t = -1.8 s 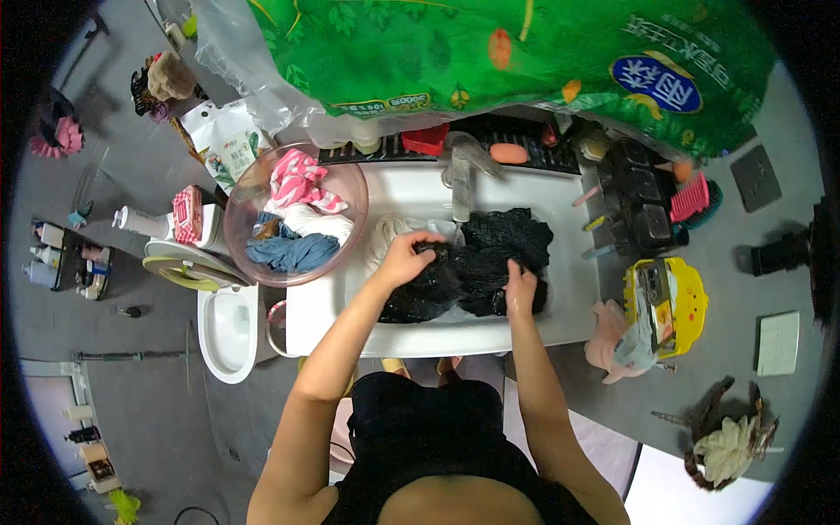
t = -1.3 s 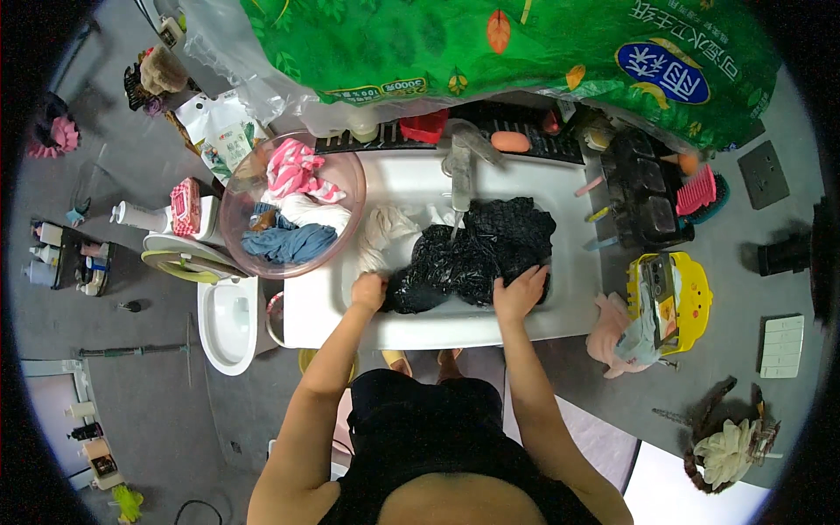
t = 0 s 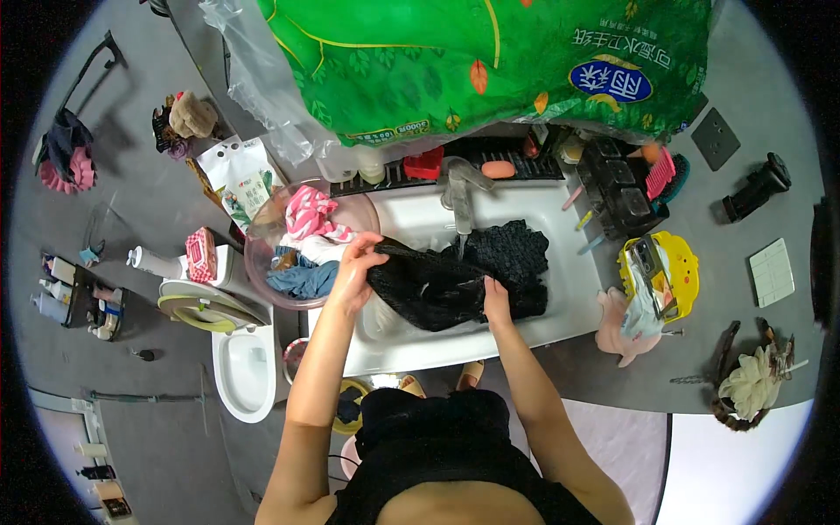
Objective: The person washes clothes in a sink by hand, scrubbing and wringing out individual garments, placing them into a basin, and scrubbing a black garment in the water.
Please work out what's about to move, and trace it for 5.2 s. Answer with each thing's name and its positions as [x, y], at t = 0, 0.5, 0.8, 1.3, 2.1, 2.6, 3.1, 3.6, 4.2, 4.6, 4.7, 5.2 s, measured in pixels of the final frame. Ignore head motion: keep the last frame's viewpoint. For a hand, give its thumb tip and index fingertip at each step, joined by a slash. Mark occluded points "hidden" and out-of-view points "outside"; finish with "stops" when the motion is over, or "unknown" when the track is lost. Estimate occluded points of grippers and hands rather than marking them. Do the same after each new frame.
black speckled garment: [428, 286] [451, 283] [435, 285] [459, 287] [492, 268] [503, 281] [449, 291] [432, 310] [443, 291] [443, 282] stops
left hand: [377, 256]/[374, 241] [418, 287]/[425, 267] [432, 303]/[437, 279] [426, 290]/[430, 285] [477, 307]/[448, 261] [456, 288]/[455, 277] [452, 289]/[451, 269] [446, 323]/[435, 308] [428, 291]/[438, 300] [416, 271]/[452, 260] [422, 268]/[459, 258] [430, 263]/[446, 259]
right hand: [484, 276]/[480, 278] [487, 274]/[488, 273] [456, 303]/[462, 293] [490, 275]/[489, 273] [531, 255]/[519, 244] [555, 257]/[556, 256] [462, 296]/[455, 248] [456, 298]/[455, 288] [463, 278]/[459, 267] [461, 284]/[461, 265] [467, 288]/[470, 268] [471, 306]/[484, 274]

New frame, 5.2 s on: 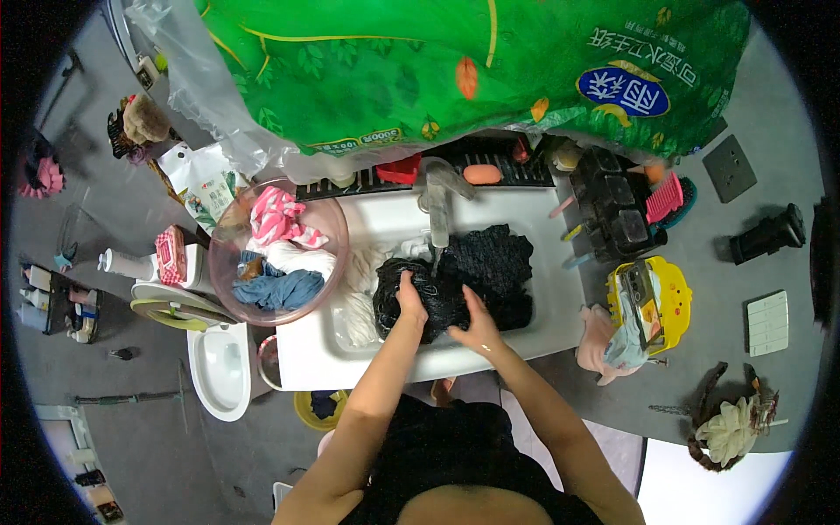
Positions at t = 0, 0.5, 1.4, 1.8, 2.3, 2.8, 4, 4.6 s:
black speckled garment: [423, 294] [425, 288] [414, 326] [401, 334] [409, 338] [401, 344] [389, 349] [267, 266]
left hand: [410, 272]/[427, 268] [414, 271]/[433, 273] [420, 333]/[429, 330] [411, 328]/[426, 320] [391, 307]/[415, 306] [393, 313]/[409, 317] [385, 290]/[391, 296] [246, 245]/[253, 250]
right hand: [450, 323]/[467, 289] [427, 312]/[427, 314] [412, 301]/[410, 293] [416, 306]/[421, 280] [443, 299]/[439, 297] [417, 290]/[411, 292] [391, 288]/[395, 288] [320, 285]/[324, 262]

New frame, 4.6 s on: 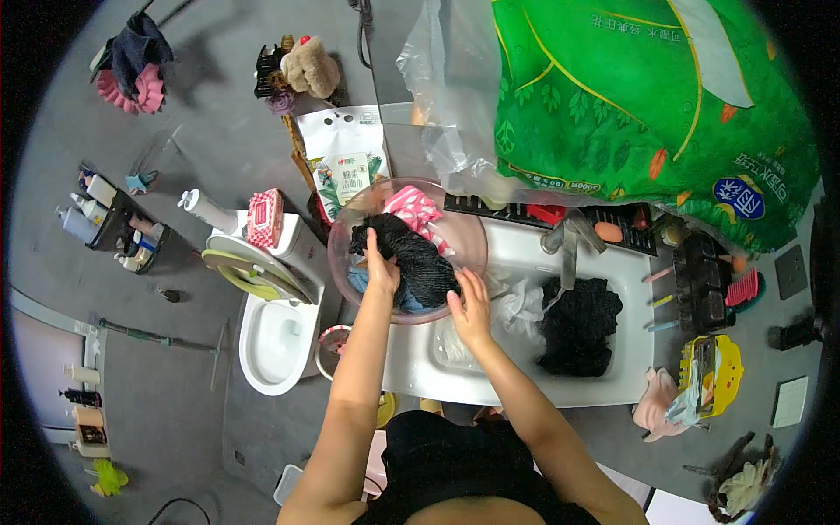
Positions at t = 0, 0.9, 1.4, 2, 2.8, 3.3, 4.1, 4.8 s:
black speckled garment: [412, 260] [425, 243] stops
white garment with dark print: [520, 308] [522, 310] [537, 346] [521, 332] [538, 331] [525, 331] [517, 337] [523, 343]
left hand: [390, 231]/[386, 237] [519, 320]/[522, 301] [542, 335]/[536, 332] [506, 337]/[515, 321] [513, 340]/[508, 335] [514, 354]/[516, 351] [509, 359]/[511, 356] [498, 341]/[503, 332]
right hand: [462, 294]/[471, 274] [538, 342]/[535, 346] [543, 325]/[533, 329] [532, 337]/[535, 331] [558, 326]/[556, 324] [581, 297]/[597, 275] [533, 324]/[542, 319] [549, 330]/[549, 327]

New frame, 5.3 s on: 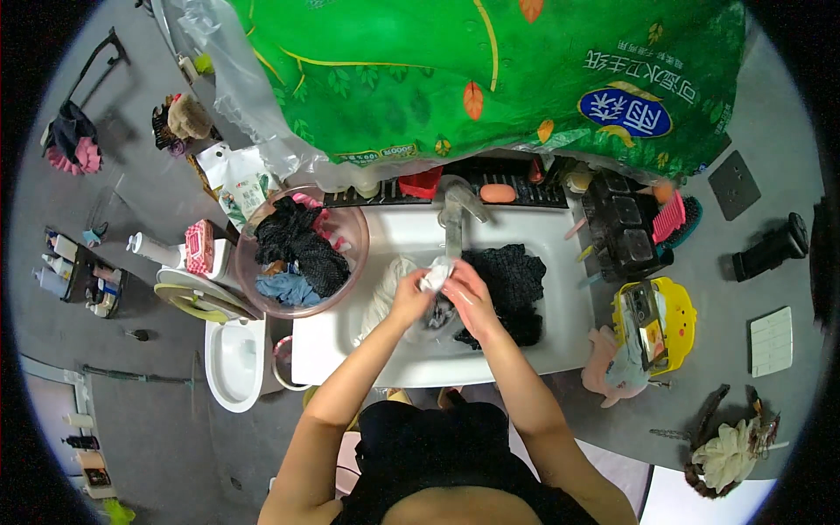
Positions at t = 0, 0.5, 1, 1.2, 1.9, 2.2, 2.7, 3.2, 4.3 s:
white garment with dark print: [437, 291] [426, 283] [425, 302] [433, 306] [420, 289] [421, 291] [445, 323] [432, 347] [284, 268]
left hand: [433, 287]/[435, 274] [399, 282]/[395, 264] [415, 301]/[454, 297] [418, 294]/[447, 292] [423, 289]/[434, 286] [421, 292]/[436, 294] [439, 302]/[454, 305] [441, 325]/[427, 309] [364, 316]/[365, 307]
right hand: [453, 283]/[456, 262] [446, 296]/[456, 278] [448, 312]/[449, 299] [446, 324]/[448, 320] [433, 322]/[439, 296] [433, 329]/[423, 327] [452, 296]/[430, 301] [421, 308]/[425, 308] [425, 305]/[431, 292]

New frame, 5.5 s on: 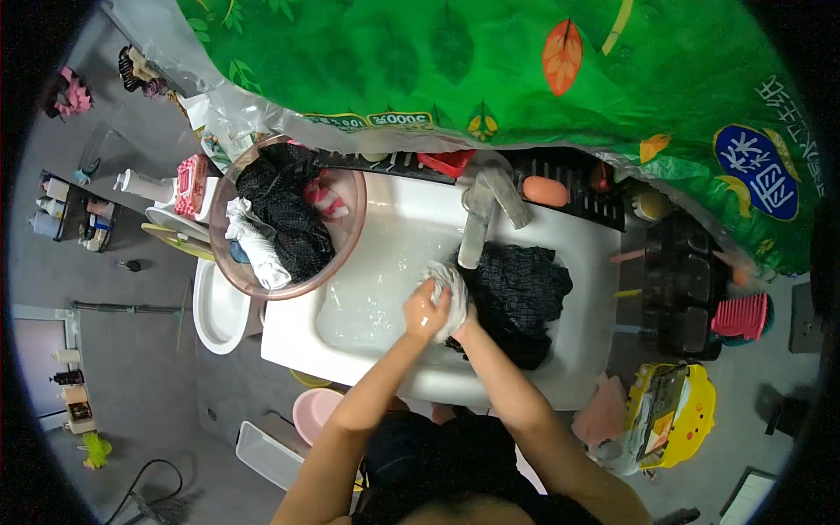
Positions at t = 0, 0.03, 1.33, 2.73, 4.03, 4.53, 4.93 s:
cream garment: [446, 298] [459, 299] [461, 295] [470, 306] [440, 308] [442, 341] [455, 327]
left hand: [501, 290]/[488, 279] [476, 285]/[463, 275] [493, 332]/[479, 338] [438, 297]/[434, 294] [490, 327]/[486, 327] [426, 278]/[413, 284] [378, 296]/[373, 291]
right hand: [494, 283]/[485, 276] [489, 282]/[476, 277] [495, 283]/[477, 277] [508, 301]/[508, 300] [481, 291]/[464, 289] [530, 272]/[518, 277] [526, 316]/[527, 322]

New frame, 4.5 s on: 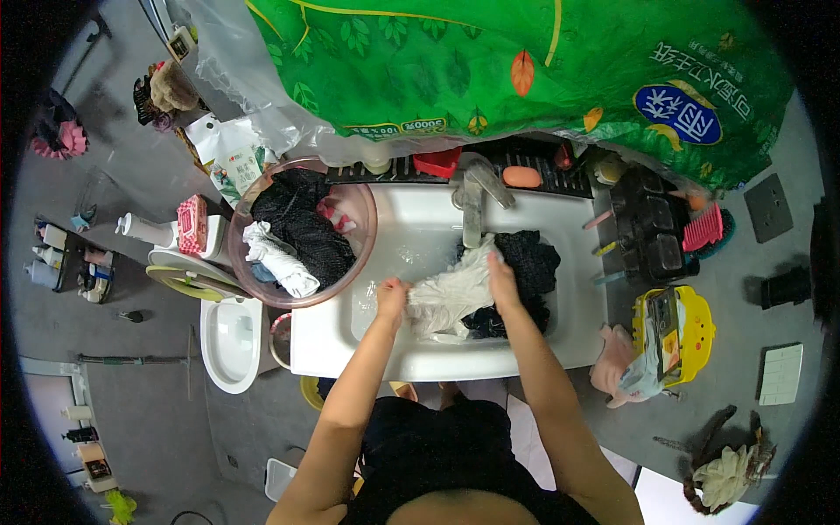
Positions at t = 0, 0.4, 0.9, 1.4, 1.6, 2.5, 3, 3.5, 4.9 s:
cream garment: [450, 293] [453, 300] [437, 312] [444, 296] [452, 291] [452, 266] [431, 307] [440, 308] [423, 283]
left hand: [411, 283]/[402, 290] [373, 310]/[368, 305] [439, 283]/[427, 268] [418, 274]/[423, 278] [425, 259]/[432, 262] [442, 250]/[437, 237] [435, 292]/[424, 271] [423, 303]/[425, 307] [438, 279]/[448, 280]
right hand: [496, 252]/[487, 262] [504, 296]/[506, 303] [454, 311]/[472, 294] [484, 287]/[481, 283] [490, 274]/[489, 267] [439, 290]/[452, 272] [452, 305]/[458, 299] [453, 294]/[460, 283] [437, 326]/[435, 320]

